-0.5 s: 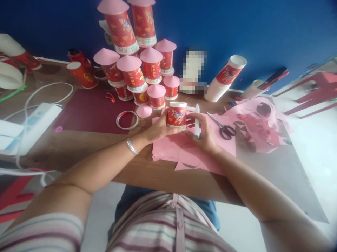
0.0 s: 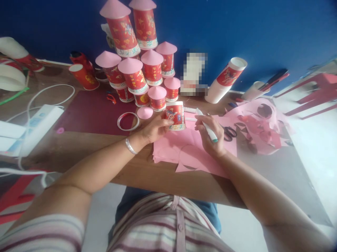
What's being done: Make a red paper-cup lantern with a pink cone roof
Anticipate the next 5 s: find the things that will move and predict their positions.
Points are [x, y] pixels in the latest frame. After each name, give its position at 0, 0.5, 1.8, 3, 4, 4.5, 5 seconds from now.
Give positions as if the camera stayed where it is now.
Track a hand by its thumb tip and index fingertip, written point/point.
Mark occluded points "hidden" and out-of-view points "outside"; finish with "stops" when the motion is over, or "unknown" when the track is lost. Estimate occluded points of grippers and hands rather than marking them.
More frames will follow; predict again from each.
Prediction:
white marker with teal end: [207, 127] [205, 132] [197, 142] [199, 147] stops
left hand: [174, 122]/[178, 116] [184, 126]/[180, 116] [188, 131]/[182, 115] stops
right hand: [198, 125]/[194, 118] [195, 128]/[193, 125] [186, 138]/[184, 133] [190, 137]/[186, 138] [189, 136]/[184, 136] [188, 136]/[185, 137] [190, 135]/[185, 135]

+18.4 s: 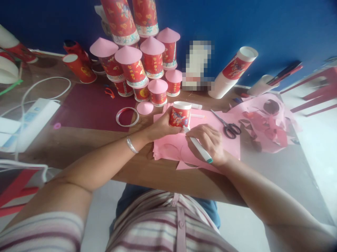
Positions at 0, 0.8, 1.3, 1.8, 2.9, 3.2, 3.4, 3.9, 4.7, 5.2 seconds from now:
white marker with teal end: [198, 145] [204, 137] [204, 134] [203, 135] [201, 141] [202, 146] [201, 144] [201, 146] [198, 144] [198, 144]
left hand: [188, 132]/[183, 112] [187, 128]/[182, 113] [189, 125]/[184, 114] [186, 123]/[180, 106] [186, 126]/[183, 114] [186, 125]/[186, 115] [186, 127]/[186, 115] [188, 127]/[183, 113] [190, 130]/[182, 111] [191, 130]/[182, 110]
right hand: [189, 136]/[186, 137] [196, 130]/[190, 128] [194, 128]/[190, 124] [194, 130]/[190, 126] [191, 136]/[185, 127] [190, 138]/[184, 131] [191, 135]/[184, 131] [191, 137]/[184, 133] stops

